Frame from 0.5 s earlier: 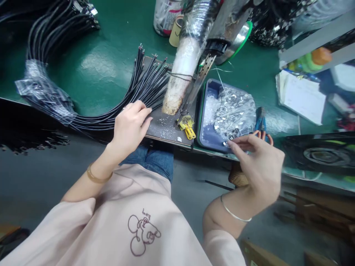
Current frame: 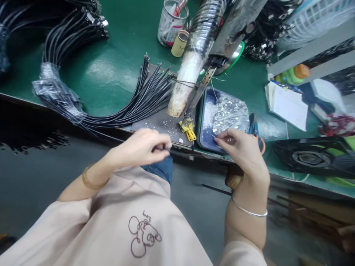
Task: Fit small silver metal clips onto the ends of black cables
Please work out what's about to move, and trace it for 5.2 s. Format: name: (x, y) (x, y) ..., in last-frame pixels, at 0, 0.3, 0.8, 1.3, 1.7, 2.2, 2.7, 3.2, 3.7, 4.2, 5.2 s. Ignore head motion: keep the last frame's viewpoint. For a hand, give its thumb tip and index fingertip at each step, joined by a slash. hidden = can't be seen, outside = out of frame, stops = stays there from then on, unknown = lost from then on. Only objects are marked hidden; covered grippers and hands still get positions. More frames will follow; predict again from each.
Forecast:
black cable: (158, 149) (163, 149) (158, 138) (166, 138) (166, 139) (168, 140) (164, 137) (163, 135) (167, 127) stops
small silver metal clip: hidden (216, 136) (223, 138) (183, 137) (185, 137) (183, 139) (180, 139) (181, 135) (182, 129) (182, 128) (180, 130)
thin silver solder wire: (217, 92) (216, 93) (212, 102) (185, 127) (189, 125) (189, 123) (191, 125) hidden hidden hidden hidden
left hand: (164, 152)/(165, 154) (180, 157)/(178, 159) (178, 144)/(172, 141) (181, 141)/(178, 146) (181, 139)/(177, 141) (182, 140)/(181, 145) (181, 138)/(175, 141) (181, 135)/(176, 141) (184, 129)/(181, 131) (184, 128)/(182, 130) (179, 130)/(178, 133)

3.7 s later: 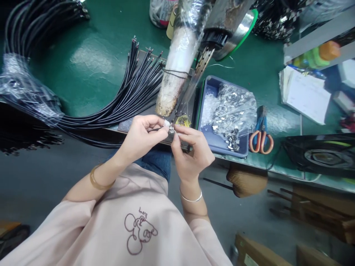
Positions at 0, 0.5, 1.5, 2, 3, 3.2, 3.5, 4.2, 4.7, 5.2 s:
black cable: (154, 129) (155, 129) (154, 131) (154, 129) (151, 139) (149, 139) (150, 136) (152, 132) (152, 139) (148, 153)
small silver metal clip: (171, 130) (172, 129) (170, 131) (172, 132) (170, 137) (170, 138) (170, 133) (171, 127) (172, 137) (171, 154)
left hand: (173, 130)/(171, 133) (173, 129)/(172, 132) (168, 131)/(168, 135) (170, 130)/(168, 134) (169, 137)/(164, 147) (169, 140)/(165, 145) (167, 135)/(167, 138) (167, 128)/(166, 133) (167, 138)/(167, 141) (165, 154)/(166, 158)
right hand: (175, 134)/(172, 138) (174, 132)/(174, 138) (173, 135)/(173, 140) (174, 136)/(174, 140) (173, 140)/(172, 142) (173, 138)/(173, 141) (173, 136)/(173, 139) (172, 132)/(172, 137) (173, 140)/(173, 143) (176, 153)/(177, 157)

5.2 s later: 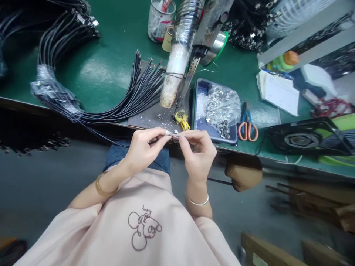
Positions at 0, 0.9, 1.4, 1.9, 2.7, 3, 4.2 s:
black cable: (157, 138) (154, 135) (160, 137) (158, 151) (163, 134) (164, 135) (157, 126)
small silver metal clip: (175, 137) (172, 133) (174, 136) (174, 163) (177, 131) (178, 130) (173, 123)
thin silver solder wire: hidden (186, 115) (195, 100) (202, 89) hidden hidden hidden
left hand: (171, 136)/(172, 141) (172, 130)/(161, 145) (171, 137)/(174, 142) (173, 161)/(170, 166) (172, 132)/(169, 136) (169, 133)/(169, 138) (172, 126)/(174, 129)
right hand: (179, 136)/(181, 139) (184, 136)/(184, 135) (176, 136)/(175, 140) (202, 120)/(203, 124) (182, 130)/(178, 134) (181, 128)/(177, 137) (176, 130)/(175, 132)

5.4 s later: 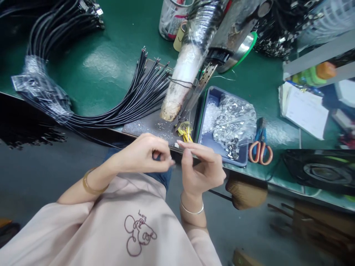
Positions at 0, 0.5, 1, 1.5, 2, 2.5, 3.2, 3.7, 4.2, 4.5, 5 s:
black cable: hidden hidden (158, 188) (137, 134) (155, 142) (157, 147) (159, 151) (154, 145) (155, 146) (157, 147) (156, 149)
small silver metal clip: hidden hidden hidden (240, 144) (183, 143) (181, 143) (177, 147) (174, 147) (173, 144) (174, 144) (175, 146)
thin silver solder wire: (189, 132) (219, 144) (222, 92) (222, 93) (186, 127) (189, 124) (188, 125) (185, 129) stops
left hand: (171, 162)/(164, 166) (148, 115)/(150, 119) (168, 199)/(168, 200) (155, 137)/(154, 135) (175, 147)/(172, 145) (175, 147)/(172, 149) (174, 148)/(168, 160) (172, 149)/(166, 153) (172, 147)/(165, 150) (171, 148)/(168, 152) (173, 148)/(168, 156)
right hand: (183, 149)/(186, 152) (210, 183)/(204, 174) (228, 145)/(229, 150) (239, 143)/(244, 148) (186, 149)/(186, 150) (185, 146)/(181, 147) (178, 149)/(176, 152) (183, 150)/(182, 151) (175, 146)/(173, 146) (174, 145)/(173, 147) (175, 149)/(174, 149)

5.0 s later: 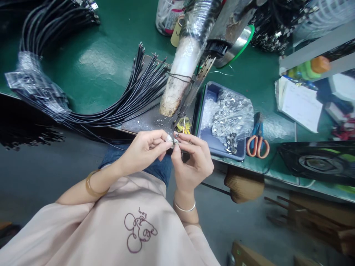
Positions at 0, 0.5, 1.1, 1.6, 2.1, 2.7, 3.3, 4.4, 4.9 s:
black cable: (156, 145) (155, 141) (154, 136) (158, 131) stops
small silver metal clip: (175, 142) (173, 141) (174, 136) (174, 129) (174, 128) (174, 128) (174, 129) (172, 129) (173, 125)
left hand: (173, 143)/(168, 152) (172, 143)/(167, 147) (173, 136)/(167, 143) (173, 129)/(168, 136) (172, 128)/(166, 135) (172, 128)/(167, 135) (172, 130)/(169, 137) (169, 132)/(165, 138) (168, 128)/(166, 135)
right hand: (175, 144)/(174, 145) (191, 146)/(191, 148) (176, 141)/(176, 143) (176, 135)/(174, 136) (175, 133)/(174, 134) (176, 132)/(174, 134) (176, 134)/(177, 137) (175, 135)/(174, 137) (175, 130)/(173, 132)

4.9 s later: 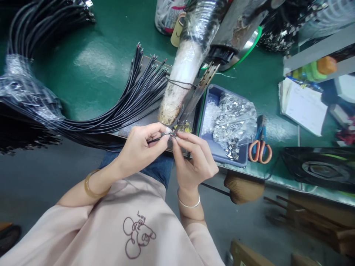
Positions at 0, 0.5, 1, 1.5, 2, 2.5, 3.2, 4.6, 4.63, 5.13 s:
black cable: (155, 140) (154, 142) (156, 188) (148, 150) (155, 152) (156, 154) (155, 153) (155, 138) (155, 138) (156, 141)
small silver metal clip: (172, 134) (172, 137) (170, 203) (167, 151) (172, 147) (173, 149) (172, 149) (173, 137) (173, 137) (173, 142)
thin silver solder wire: hidden hidden (209, 106) (203, 109) (186, 129) (186, 130) (184, 132) (188, 124) stops
left hand: (167, 137)/(165, 144) (166, 141)/(165, 147) (168, 203)/(161, 209) (168, 154)/(162, 159) (167, 150)/(162, 154) (167, 151)/(161, 159) (166, 151)/(161, 159) (172, 138)/(168, 141) (172, 138)/(168, 141) (171, 141)/(167, 147)
right hand: (174, 138)/(173, 141) (173, 144)/(172, 149) (218, 144)/(212, 147) (217, 145)/(219, 148) (180, 147)/(172, 152) (178, 149)/(171, 155) (176, 149)/(170, 155) (176, 144)/(174, 148) (176, 144)/(174, 147) (175, 148)/(176, 153)

